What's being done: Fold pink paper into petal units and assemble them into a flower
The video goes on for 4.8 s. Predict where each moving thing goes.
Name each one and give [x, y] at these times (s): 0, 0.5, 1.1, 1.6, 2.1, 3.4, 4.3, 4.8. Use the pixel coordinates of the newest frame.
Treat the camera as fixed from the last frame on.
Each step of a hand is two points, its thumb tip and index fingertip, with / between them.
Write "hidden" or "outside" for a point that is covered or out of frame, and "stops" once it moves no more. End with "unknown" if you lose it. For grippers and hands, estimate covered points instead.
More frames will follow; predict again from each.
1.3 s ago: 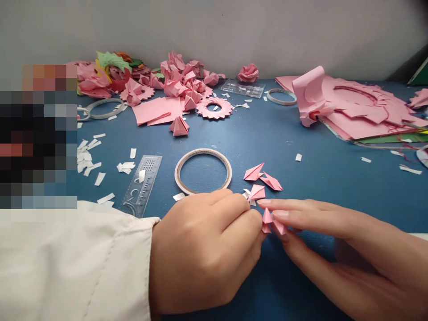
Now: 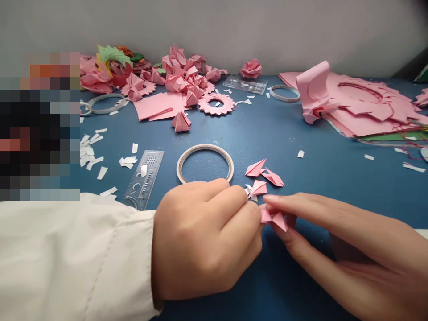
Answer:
folded pink paper petal unit: [273, 218] [269, 225] [273, 218] [280, 237] [278, 240] [278, 234] [281, 227] [288, 237]
left hand: [253, 211]/[239, 228] [256, 205]/[237, 229] [251, 213]/[245, 231] [263, 233]/[248, 250] [268, 240]/[245, 256] [261, 229]/[244, 246] [253, 211]/[248, 223] [254, 217]/[246, 231]
right hand: [277, 217]/[250, 205] [282, 233]/[252, 223] [272, 211]/[265, 223] [279, 218]/[277, 251] [274, 224]/[264, 248] [277, 223]/[263, 235] [265, 236]/[269, 221] [283, 222]/[266, 238]

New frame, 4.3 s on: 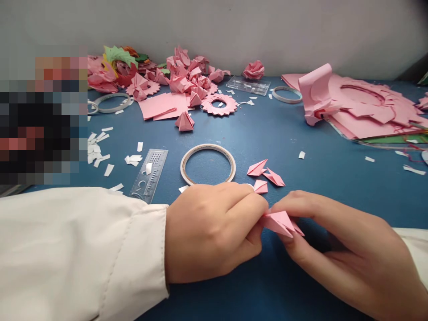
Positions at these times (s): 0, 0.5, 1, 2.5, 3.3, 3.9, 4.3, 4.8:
folded pink paper petal unit: [281, 224] [288, 232] [289, 227] [267, 229] [276, 233] [274, 237] [274, 237] [274, 233]
left hand: [255, 207]/[250, 219] [256, 212]/[247, 227] [254, 212]/[256, 222] [252, 238]/[258, 234] [263, 231]/[272, 249] [275, 237]/[265, 249] [270, 235]/[269, 249] [271, 229]/[272, 252]
right hand: [265, 232]/[269, 219] [283, 218]/[266, 233] [282, 219]/[269, 223] [256, 217]/[259, 234] [263, 214]/[278, 235] [261, 225]/[275, 243] [261, 221]/[272, 244] [260, 214]/[275, 235]

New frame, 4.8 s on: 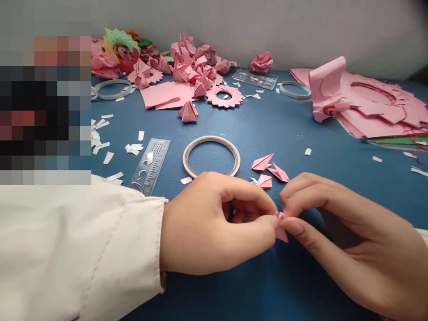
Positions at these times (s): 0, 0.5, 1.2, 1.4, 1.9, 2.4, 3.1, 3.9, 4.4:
folded pink paper petal unit: [281, 227] [275, 231] [276, 227] [279, 230] [277, 227] [284, 217] [282, 218] [284, 219] [278, 228]
left hand: [278, 223]/[278, 246] [288, 233]/[279, 241] [299, 250]/[274, 245] [297, 241]/[276, 244] [289, 235]/[269, 241] [300, 239]/[278, 230] [286, 215]/[283, 237] [283, 228]/[281, 239] [250, 212]/[252, 234]
right hand: [267, 207]/[282, 229] [266, 210]/[279, 232] [264, 210]/[278, 231] [267, 210]/[280, 231] [268, 208]/[276, 228] [279, 213]/[285, 233] [275, 215]/[272, 234] [279, 221]/[274, 228] [280, 220]/[264, 226]

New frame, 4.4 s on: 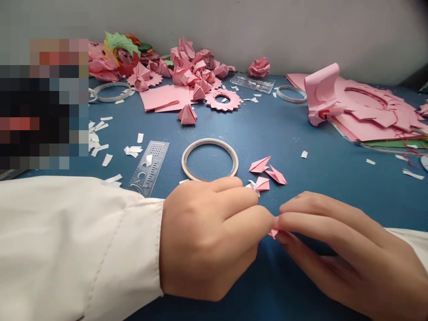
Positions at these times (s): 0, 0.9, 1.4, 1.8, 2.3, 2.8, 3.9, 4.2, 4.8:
folded pink paper petal unit: [275, 229] [281, 219] [275, 223] [268, 234] [270, 241] [271, 240] [269, 220] [272, 222] [269, 217]
left hand: [248, 214]/[250, 235] [257, 225]/[272, 233] [286, 254]/[269, 269] [271, 251]/[243, 292] [273, 251]/[253, 292] [267, 254]/[261, 287] [252, 203]/[260, 215] [252, 207]/[252, 222] [248, 209]/[260, 216]
right hand: [277, 221]/[261, 228] [299, 233]/[265, 234] [283, 238]/[266, 236] [259, 247]/[249, 241] [260, 235]/[255, 247] unknown

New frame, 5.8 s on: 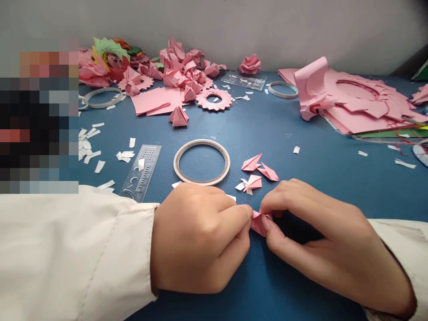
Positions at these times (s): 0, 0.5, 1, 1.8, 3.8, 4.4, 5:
folded pink paper petal unit: [259, 222] [256, 226] [265, 229] [258, 228] [258, 228] [264, 230] [260, 230]
roll of white double-sided tape: [202, 162] [202, 163] [221, 167] [233, 178] [219, 171] stops
left hand: [237, 210]/[240, 225] [213, 175]/[218, 182] [212, 185]/[230, 200] [241, 202]/[250, 203] [233, 186]/[233, 202] [250, 227]/[257, 241] [244, 211]/[247, 248]
right hand: [263, 208]/[265, 228] [260, 206]/[252, 219] [252, 228]/[251, 208] [269, 228]/[237, 214] unknown

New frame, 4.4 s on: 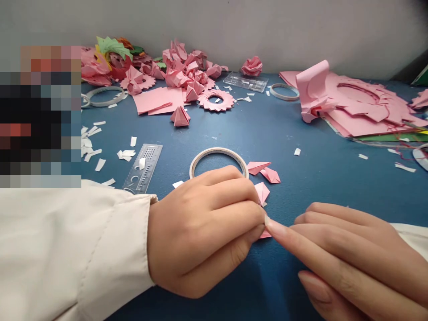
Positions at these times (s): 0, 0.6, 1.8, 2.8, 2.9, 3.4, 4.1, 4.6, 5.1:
folded pink paper petal unit: [265, 231] [261, 231] [258, 227] [257, 217] [258, 219] [261, 219] [265, 218] [261, 217] [262, 212]
left hand: [251, 227]/[259, 242] [246, 211]/[249, 248] [233, 213]/[235, 236] [229, 206]/[228, 236] [231, 207]/[229, 235] [231, 211]/[235, 236] [228, 211]/[237, 238] [231, 205]/[239, 227] [236, 203]/[236, 231]
right hand: [275, 258]/[245, 216] [264, 261]/[244, 221] [271, 244]/[249, 237] [264, 306]/[252, 244] [262, 305]/[252, 242] [257, 299]/[252, 239] [274, 244]/[252, 230] [275, 293]/[267, 245] [269, 239]/[243, 215]

